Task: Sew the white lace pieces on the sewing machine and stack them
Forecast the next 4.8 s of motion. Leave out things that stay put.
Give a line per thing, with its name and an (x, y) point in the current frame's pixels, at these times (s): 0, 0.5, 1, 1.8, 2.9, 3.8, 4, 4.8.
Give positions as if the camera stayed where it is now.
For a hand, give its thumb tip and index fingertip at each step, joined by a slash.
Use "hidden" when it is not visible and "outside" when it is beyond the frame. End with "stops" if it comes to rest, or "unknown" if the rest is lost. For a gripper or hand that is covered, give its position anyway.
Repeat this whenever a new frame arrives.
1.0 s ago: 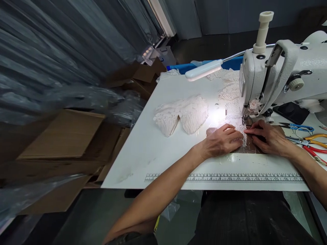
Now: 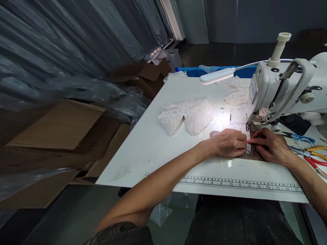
white lace piece: (242, 132) (241, 129) (241, 127) (243, 130) (242, 130) (239, 122) (239, 121) (237, 116)
left hand: (246, 147)/(242, 150) (246, 141)/(243, 144) (245, 132)/(245, 134) (247, 142)/(244, 144) (247, 147)/(242, 144) (244, 142)/(243, 136) (243, 141)/(243, 135) (243, 138)/(243, 132)
right hand: (257, 143)/(246, 142) (254, 141)/(246, 136) (255, 142)/(245, 138) (257, 147)/(246, 145) (255, 143)/(245, 138) (254, 142)/(246, 136) (254, 141)/(246, 134) (259, 126)/(255, 132)

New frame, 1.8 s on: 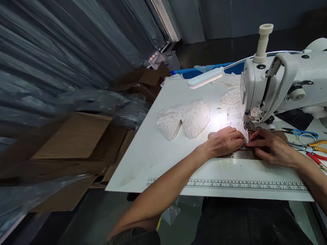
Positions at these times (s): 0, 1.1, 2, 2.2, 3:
white lace piece: (240, 129) (240, 129) (237, 121) (237, 120) (234, 116)
left hand: (245, 142)/(243, 143) (245, 147)/(241, 144) (242, 142)/(242, 135) (241, 141)/(241, 134) (241, 137)/(241, 131)
right hand: (255, 146)/(244, 145) (253, 142)/(243, 137) (253, 141)/(244, 135) (253, 139)/(245, 132) (256, 125)/(253, 131)

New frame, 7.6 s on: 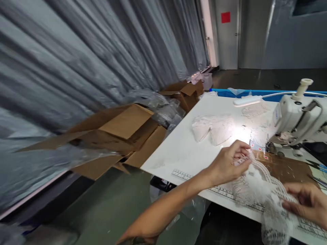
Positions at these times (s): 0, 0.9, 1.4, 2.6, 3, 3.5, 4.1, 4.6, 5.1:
white lace piece: (258, 135) (261, 130) (260, 129) (260, 128) (260, 133) stops
white lace piece: (266, 193) (269, 166) (267, 167) (265, 166) (258, 163) (254, 164) stops
left hand: (253, 162)/(252, 151) (262, 149)/(266, 143) (261, 145)/(266, 141) (260, 137)/(260, 138) (267, 171)/(254, 160) (258, 167)/(254, 147) (253, 159)/(253, 146) stops
right hand: (281, 210)/(274, 207) (285, 161)/(294, 168) (287, 164)/(290, 164) (283, 163)/(284, 165) (268, 153)/(263, 150) (270, 162)/(262, 153) (272, 165)/(264, 154) (273, 168)/(264, 158) (270, 173)/(259, 165)

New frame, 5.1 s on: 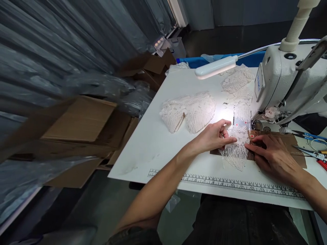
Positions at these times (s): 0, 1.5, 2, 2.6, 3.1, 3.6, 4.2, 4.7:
white lace piece: (237, 147) (238, 148) (240, 147) (242, 145) (243, 144) (244, 146) (245, 144) (247, 139)
left hand: (237, 142)/(233, 125) (244, 141)/(243, 140) (247, 140)/(248, 133) (246, 136)/(249, 130) (245, 137)/(251, 132) (246, 137)/(250, 132) (247, 137)/(249, 135) (248, 131)/(249, 126)
right hand: (255, 152)/(243, 145) (255, 152)/(244, 145) (256, 149)/(247, 142) (258, 147)/(249, 141) (257, 146)/(248, 141) (256, 146)/(248, 141) (256, 143)/(249, 137) (256, 139)/(251, 131)

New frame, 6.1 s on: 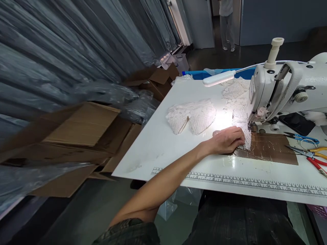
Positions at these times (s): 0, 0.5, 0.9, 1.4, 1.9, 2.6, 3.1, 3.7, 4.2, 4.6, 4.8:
white lace piece: (245, 137) (242, 137) (239, 136) (243, 136) (243, 135) (243, 133) (243, 135) (241, 130) (241, 127) (240, 124) (239, 121)
left hand: (244, 141)/(242, 145) (243, 133)/(239, 137) (247, 141)/(244, 133) (243, 133)/(244, 134) (246, 143)/(245, 144) (245, 145)/(243, 147) (244, 151)/(242, 149) (242, 154)/(240, 149) (242, 150)/(242, 145) (242, 148)/(244, 141) (242, 146)/(246, 138)

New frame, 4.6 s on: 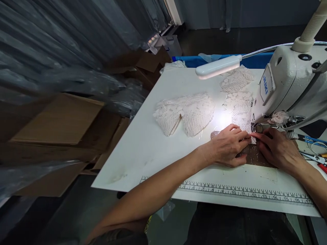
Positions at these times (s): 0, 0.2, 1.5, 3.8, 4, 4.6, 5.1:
white lace piece: (245, 125) (244, 123) (243, 115) (244, 111) stops
white lace piece: hidden hidden hidden (265, 185) (263, 178) (257, 150) (241, 155)
left hand: (247, 153)/(249, 144) (246, 151)/(251, 140) (249, 147)/(250, 130) (247, 180)/(262, 158) (244, 173)/(258, 149) (241, 150)/(240, 144) (244, 157)/(241, 133)
right hand: (260, 141)/(251, 134) (261, 144)/(251, 136) (271, 130)/(265, 132) unknown

